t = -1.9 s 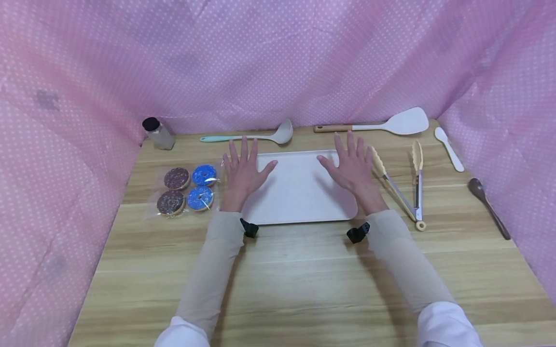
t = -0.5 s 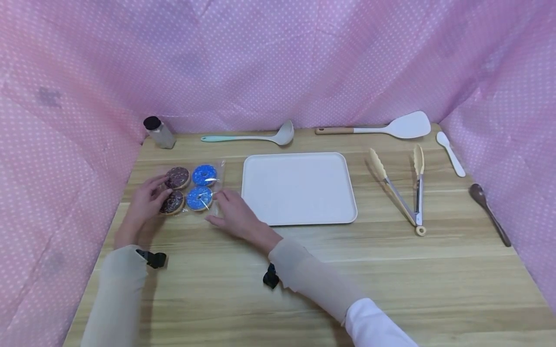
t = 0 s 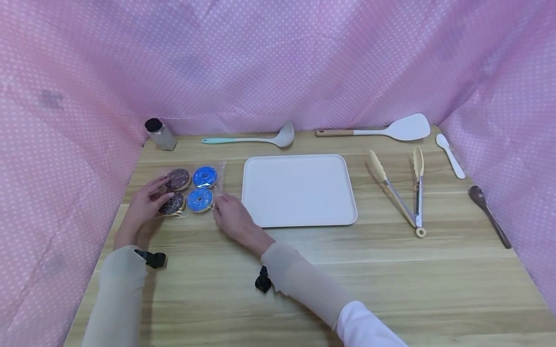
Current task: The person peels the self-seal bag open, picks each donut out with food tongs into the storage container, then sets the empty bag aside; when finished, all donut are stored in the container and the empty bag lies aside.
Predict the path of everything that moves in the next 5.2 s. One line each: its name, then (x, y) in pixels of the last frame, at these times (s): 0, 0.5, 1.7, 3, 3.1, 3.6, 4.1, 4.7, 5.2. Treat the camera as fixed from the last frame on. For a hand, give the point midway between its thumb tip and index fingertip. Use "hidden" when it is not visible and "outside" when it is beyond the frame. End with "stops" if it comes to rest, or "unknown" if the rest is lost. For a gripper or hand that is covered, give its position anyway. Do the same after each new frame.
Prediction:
right hand: (211, 211) (224, 209) (223, 197) (222, 182) (219, 178) (223, 178) (230, 177) (234, 177) (233, 181)

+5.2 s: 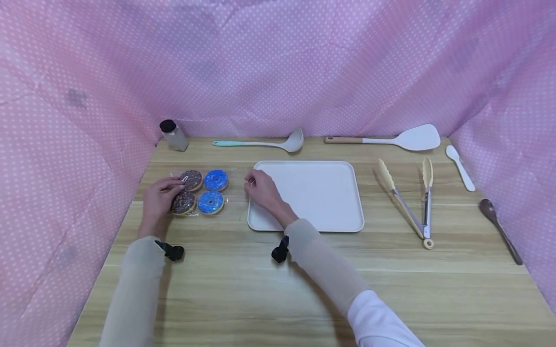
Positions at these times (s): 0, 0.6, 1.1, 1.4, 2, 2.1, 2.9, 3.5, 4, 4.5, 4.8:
right hand: (243, 183) (229, 198) (227, 201) unknown

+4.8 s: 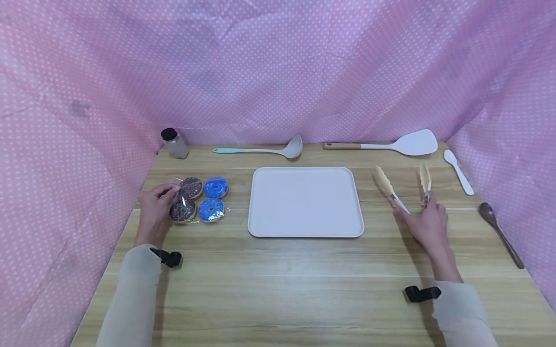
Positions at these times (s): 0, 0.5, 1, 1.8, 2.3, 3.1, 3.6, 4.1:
metal food tongs with cream tips: (412, 204) (395, 189) (343, 183) (277, 194) (262, 195) (254, 192) (262, 193) (284, 194)
dark blue frosted donut: (215, 188) (215, 188) (215, 188) (215, 188) (215, 188) (215, 188) (222, 187) (242, 184)
right hand: (414, 202) (395, 189) (342, 183) (278, 196) (263, 198) (255, 193) (263, 194) (286, 195)

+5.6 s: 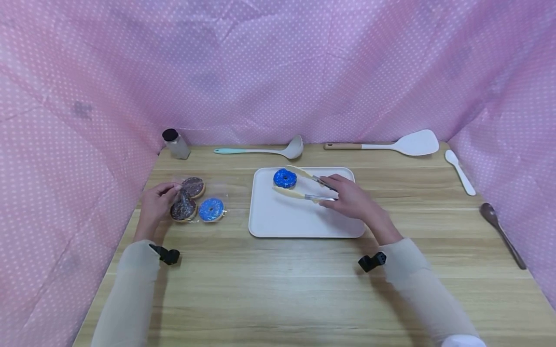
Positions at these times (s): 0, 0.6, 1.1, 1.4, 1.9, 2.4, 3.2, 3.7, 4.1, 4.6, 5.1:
metal food tongs with cream tips: (316, 190) (277, 199) (260, 203) (255, 204) (249, 205) (257, 203) (300, 195) (331, 186) (349, 189) (354, 194) (348, 191)
light blue frosted donut: (211, 209) (211, 209) (211, 209) (211, 209) (209, 210) (217, 206) (259, 188) (290, 172) (310, 174) (315, 178) (315, 177)
right hand: (318, 191) (280, 200) (263, 205) (259, 205) (251, 206) (261, 204) (306, 195) (338, 187) (356, 192) (360, 196) (355, 192)

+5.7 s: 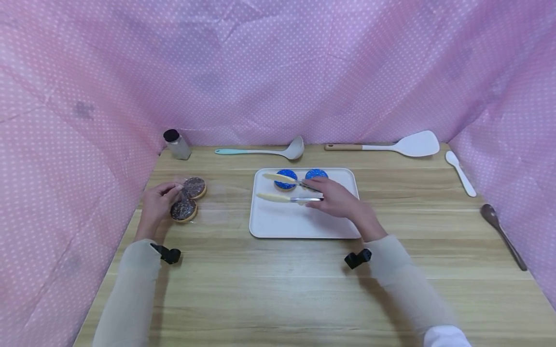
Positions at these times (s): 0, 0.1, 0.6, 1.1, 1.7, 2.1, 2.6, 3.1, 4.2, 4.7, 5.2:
metal food tongs with cream tips: (297, 192) (290, 193) (260, 199) (241, 202) (230, 205) (228, 204) (227, 205) (238, 203) (284, 196) (308, 200) (324, 207)
chocolate sprinkled donut: (183, 210) (183, 210) (183, 210) (183, 210) (183, 210) (183, 210) (183, 208) (192, 205) (236, 189) (259, 189) (277, 198)
right hand: (302, 193) (293, 195) (263, 200) (243, 204) (232, 205) (229, 205) (229, 206) (241, 205) (288, 197) (311, 201) (330, 210)

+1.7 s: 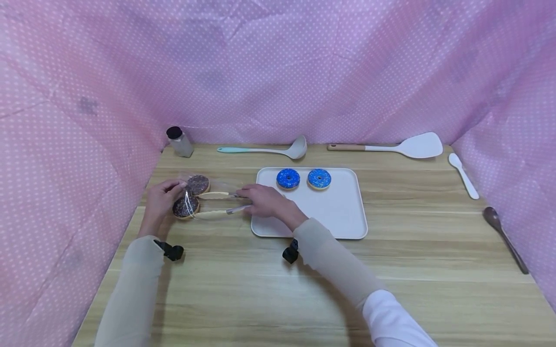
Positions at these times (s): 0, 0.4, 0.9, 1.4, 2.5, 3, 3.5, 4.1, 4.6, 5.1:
metal food tongs with cream tips: (233, 203) (230, 203) (230, 204) (241, 202) (287, 195) (311, 200) (327, 207) (331, 211) (334, 211) (304, 196)
chocolate sprinkled donut: (186, 206) (186, 206) (186, 206) (195, 203) (240, 187) (263, 188) (280, 197) (283, 201) stops
right hand: (235, 204) (232, 204) (232, 205) (244, 203) (291, 197) (315, 200) (333, 210) (337, 214) (340, 214) (308, 199)

